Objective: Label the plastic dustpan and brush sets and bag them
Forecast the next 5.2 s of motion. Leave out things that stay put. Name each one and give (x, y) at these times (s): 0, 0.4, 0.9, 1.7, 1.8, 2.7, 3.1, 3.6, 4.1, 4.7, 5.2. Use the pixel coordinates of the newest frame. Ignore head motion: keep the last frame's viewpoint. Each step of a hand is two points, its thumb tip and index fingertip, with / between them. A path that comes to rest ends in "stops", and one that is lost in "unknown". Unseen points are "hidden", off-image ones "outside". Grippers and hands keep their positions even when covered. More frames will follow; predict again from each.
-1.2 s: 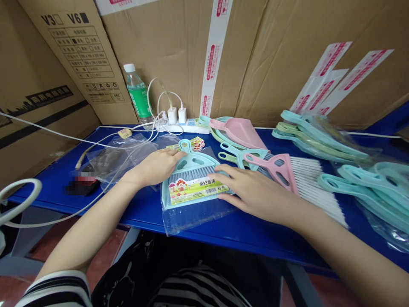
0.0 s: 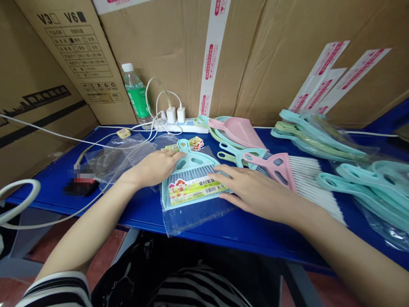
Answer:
left hand: (174, 162)/(183, 158) (174, 161)/(182, 157) (173, 159)/(188, 149) (176, 160)/(183, 152) (175, 160)/(183, 153) (174, 160)/(183, 156) stops

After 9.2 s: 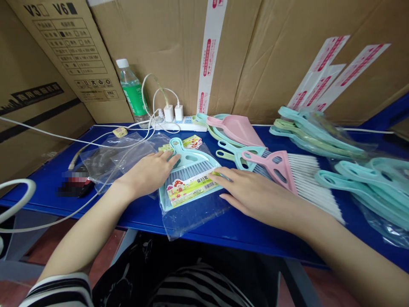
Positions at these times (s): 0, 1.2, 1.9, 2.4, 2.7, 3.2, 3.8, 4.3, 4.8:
bagged mint dustpan and brush set with label: (190, 178) (191, 178) (195, 181) (195, 181) (196, 181) (196, 180) (198, 174) stops
left hand: (167, 165)/(177, 159) (163, 156)/(173, 150) (164, 155)/(173, 150) (164, 149)/(169, 148) (176, 157)/(178, 154) (175, 155)/(185, 149) (193, 178)/(199, 169) (188, 195)/(203, 186) (188, 194)/(203, 188)
right hand: (223, 190)/(208, 180) (237, 189)/(209, 180) (236, 199)/(224, 198) (239, 200)/(217, 189) (240, 200)/(218, 188) (231, 197)/(211, 179) (225, 193)/(208, 179) (225, 194)/(210, 179) (223, 190)/(214, 183)

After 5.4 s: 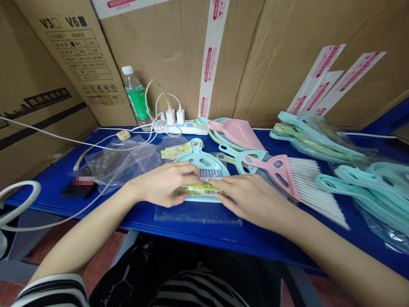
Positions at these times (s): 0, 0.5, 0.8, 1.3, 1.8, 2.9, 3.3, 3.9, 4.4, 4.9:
left hand: (185, 194)/(201, 191) (187, 193)/(202, 189) (187, 193)/(201, 190) (186, 194)/(192, 197) (184, 198)/(186, 201) (182, 198)/(183, 199) (183, 198)/(182, 199) (183, 198)/(182, 199) (183, 198)/(182, 199) (187, 197)/(187, 202)
right hand: (217, 192)/(209, 186) (218, 193)/(211, 193) (220, 192)/(210, 193) (219, 194)/(213, 196) (218, 195)/(218, 200) (220, 200)/(216, 200) (220, 200)/(216, 200) (220, 200)/(214, 198) (222, 196)/(220, 198) (219, 194)/(222, 203)

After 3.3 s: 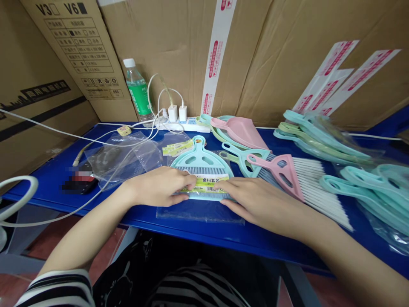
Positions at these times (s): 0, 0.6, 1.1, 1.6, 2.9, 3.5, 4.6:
right hand: (223, 199)/(218, 198) (223, 198)/(216, 196) (225, 194)/(222, 196) (222, 193)/(224, 201) (227, 194)/(213, 198) (235, 199)/(216, 201) (226, 195)/(215, 201)

